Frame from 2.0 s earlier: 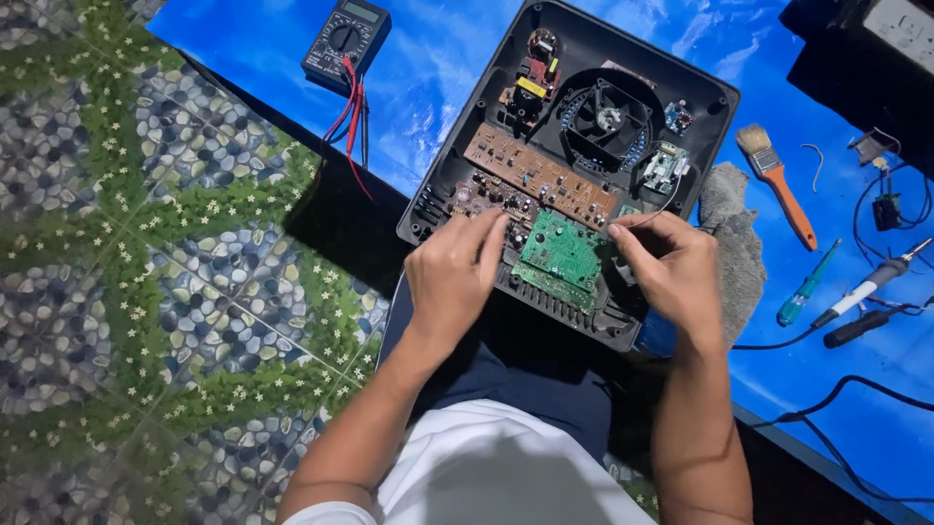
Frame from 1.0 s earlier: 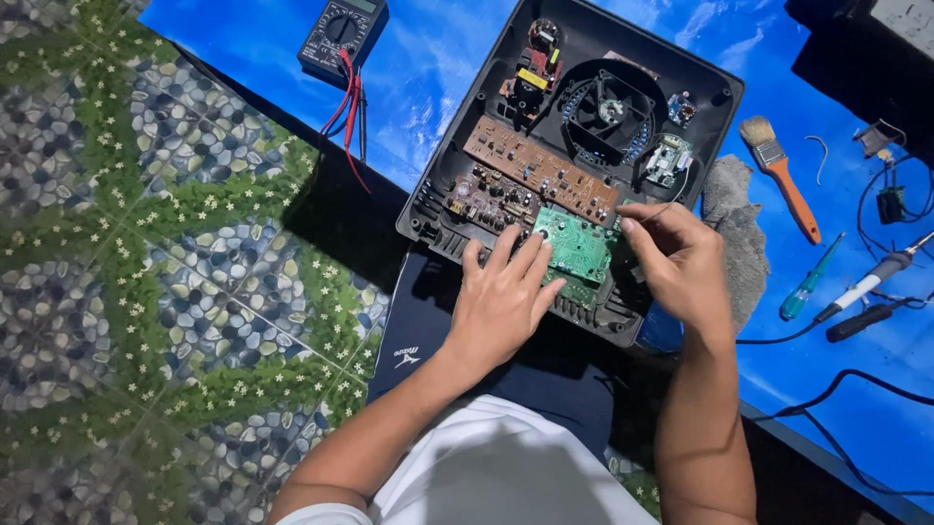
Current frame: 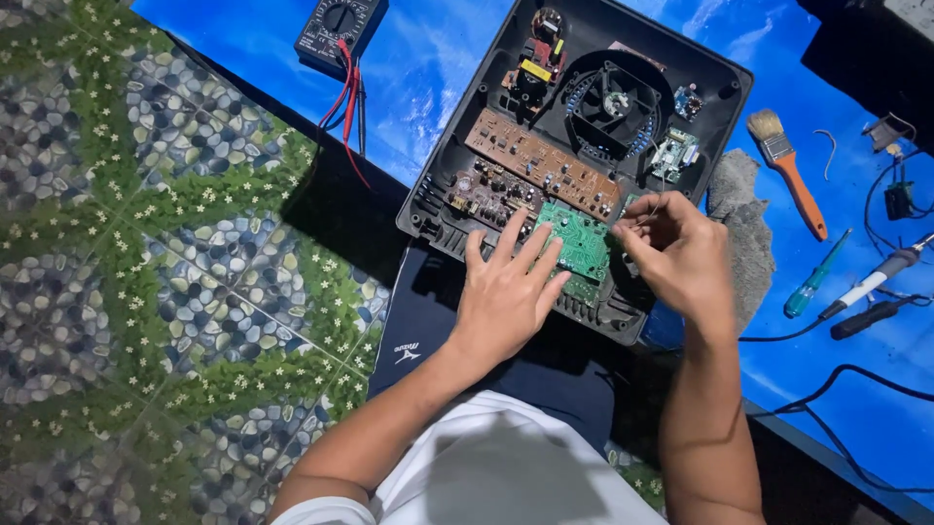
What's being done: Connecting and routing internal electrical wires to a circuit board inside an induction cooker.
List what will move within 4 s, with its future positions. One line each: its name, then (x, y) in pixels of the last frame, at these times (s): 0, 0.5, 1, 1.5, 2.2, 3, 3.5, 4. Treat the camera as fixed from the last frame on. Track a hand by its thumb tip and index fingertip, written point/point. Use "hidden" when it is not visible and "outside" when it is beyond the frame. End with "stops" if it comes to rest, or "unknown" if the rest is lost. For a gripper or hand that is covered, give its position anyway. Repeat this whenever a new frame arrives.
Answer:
right hand: (624, 233)/(630, 214) (621, 234)/(619, 224) (622, 238)/(622, 231) (624, 241)/(623, 234) (629, 236)/(628, 231) (594, 240)/(596, 236) stops

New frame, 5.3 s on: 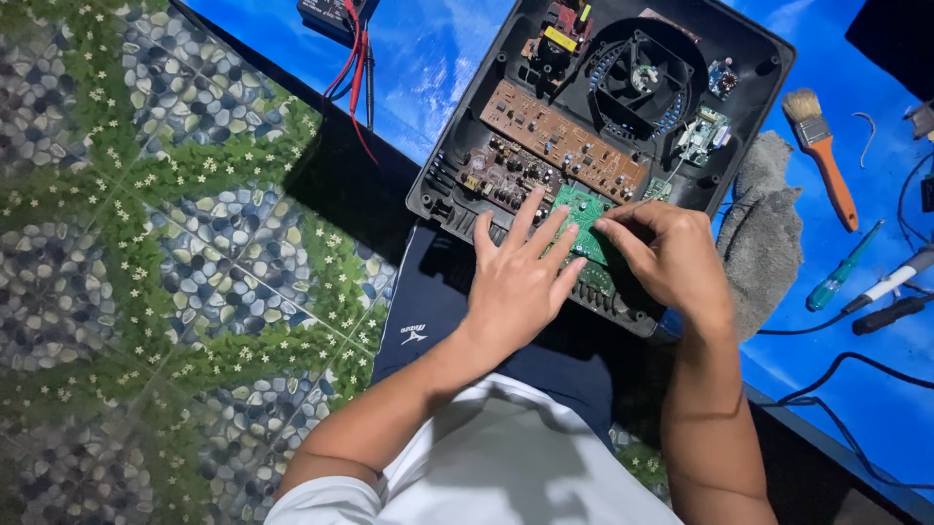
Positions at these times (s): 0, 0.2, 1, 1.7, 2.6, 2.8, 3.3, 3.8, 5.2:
thin white wire: (670, 175) (668, 176) (676, 179) (614, 151) (664, 162) (661, 165) (643, 157) (633, 154) (631, 149)
green circuit board: (590, 225) (590, 225) (591, 225) (590, 223) (590, 224) (589, 223) (588, 220) (594, 203) (594, 203)
left hand: (585, 255)/(574, 229) (585, 255)/(572, 228) (586, 257)/(573, 229) (586, 256)/(574, 228) (587, 256)/(573, 227) (586, 256)/(573, 228) (584, 256)/(574, 226) (544, 239)/(551, 220) (415, 210)/(431, 197)
right hand: (608, 224)/(611, 226) (603, 228)/(605, 224) (611, 224)/(613, 223) (615, 233)/(624, 226) (611, 215)/(610, 213) (611, 220)/(610, 217) (610, 232)/(610, 216) (610, 225)/(606, 217) (607, 217)/(613, 206)

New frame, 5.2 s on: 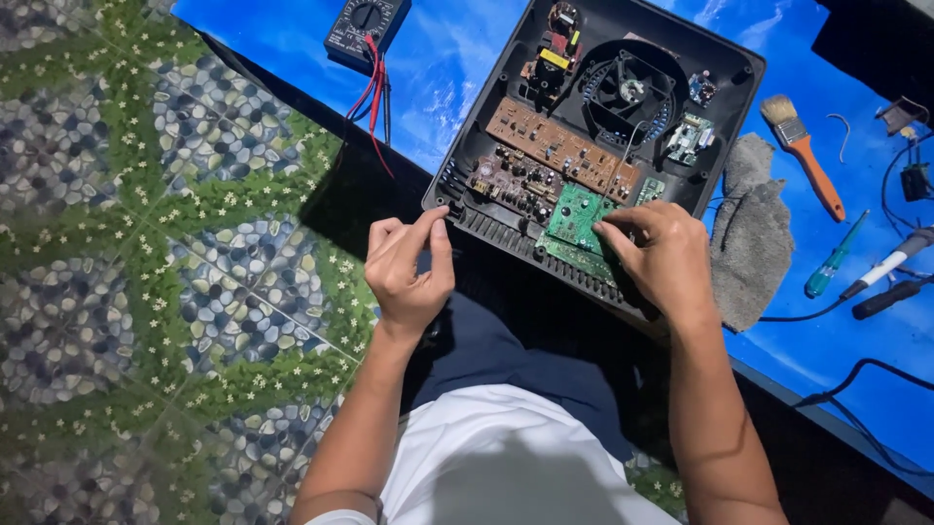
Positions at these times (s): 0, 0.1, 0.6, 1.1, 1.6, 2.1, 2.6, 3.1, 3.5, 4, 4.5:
thin white wire: (620, 162) (624, 162) (618, 164) (645, 139) stops
left hand: (432, 218)/(446, 205) (429, 217)/(441, 204) (408, 215)/(420, 203) (373, 213)/(386, 196) (392, 291)/(399, 314) (394, 305)/(401, 316) (428, 257)/(422, 242) (443, 236)/(440, 249) (443, 234)/(442, 245) (481, 274)/(458, 276) (655, 370)/(667, 327)
right hand: (605, 226)/(610, 216) (606, 230)/(610, 218) (606, 241)/(613, 218) (656, 271)/(666, 250) (769, 285)/(789, 260) (775, 277)/(787, 264) (766, 274)/(776, 264) (725, 229)/(737, 218) (738, 235)/(743, 231) (795, 256)/(796, 245) (775, 347)/(791, 311)

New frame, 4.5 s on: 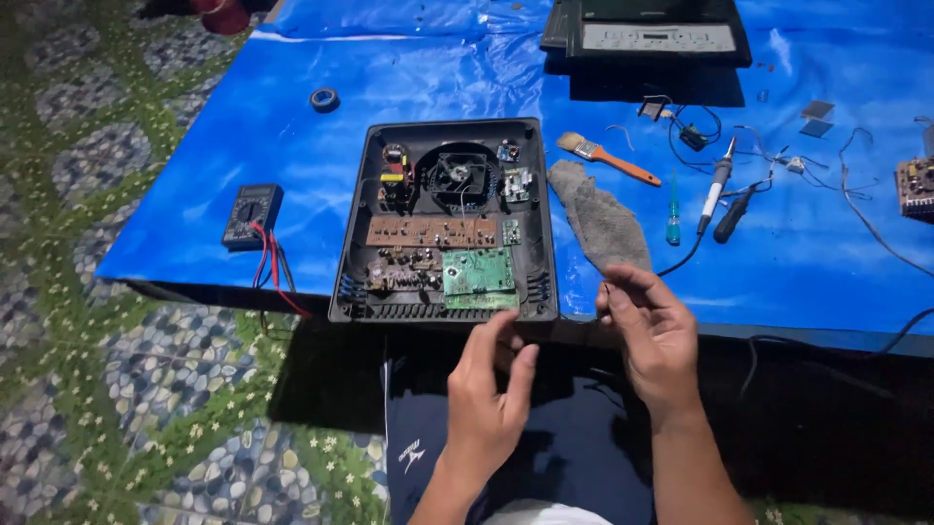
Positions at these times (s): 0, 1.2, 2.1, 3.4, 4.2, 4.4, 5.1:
thin brown wire: (562, 318) (558, 357) (587, 354) (527, 333) (491, 313) (478, 314) (418, 198)
left hand: (529, 351)/(516, 314) (558, 388)/(561, 392) (548, 386)/(551, 391) (502, 374)/(510, 377) (437, 348)/(454, 362) (440, 350)/(452, 330) (401, 219)/(407, 223)
right hand: (612, 299)/(608, 270) (581, 357)/(570, 351) (639, 312)/(627, 309) (577, 287)/(580, 275) (559, 279)/(558, 267) (529, 302)/(509, 284) (445, 185)/(435, 183)

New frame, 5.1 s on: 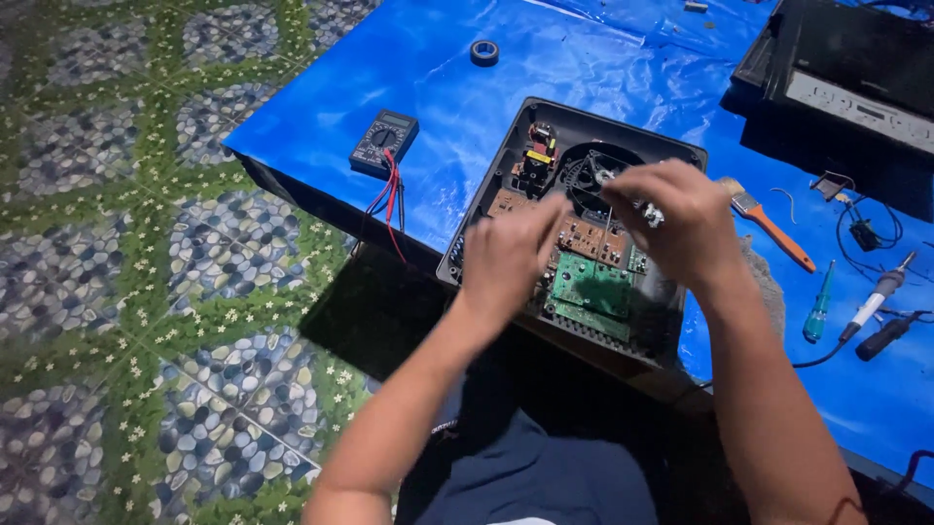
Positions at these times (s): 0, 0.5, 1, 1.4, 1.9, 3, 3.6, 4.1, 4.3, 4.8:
thin brown wire: (587, 195) (577, 146) (571, 156) (570, 167) (570, 170) (570, 170) (563, 175) (555, 184) stops
left hand: (565, 209)/(563, 216) (544, 147)/(558, 142) (536, 163)/(556, 150) (536, 172)/(557, 162) (543, 172)/(557, 168) (539, 170)/(556, 164) (538, 175)/(549, 176) (539, 180)/(547, 175) (541, 190)/(546, 178) (542, 178)/(543, 178)
right hand: (616, 193)/(611, 186) (597, 157)/(591, 145) (590, 165)/(586, 154) (591, 175)/(587, 164) (589, 181)/(585, 169) (590, 179)/(586, 166) (590, 190)/(584, 160) (589, 198)/(584, 158) (596, 191)/(583, 160) (590, 192)/(578, 178)

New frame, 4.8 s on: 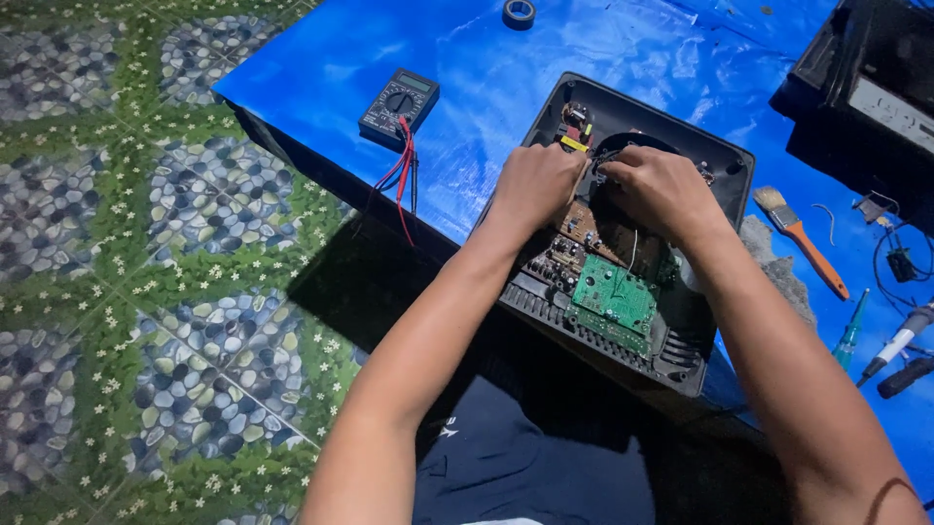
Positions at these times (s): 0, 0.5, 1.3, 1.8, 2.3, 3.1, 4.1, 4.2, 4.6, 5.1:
thin white wire: (635, 244) (635, 243) (633, 243) (621, 238) (622, 240) (620, 236) (613, 240) (612, 239) (612, 231) (613, 226)

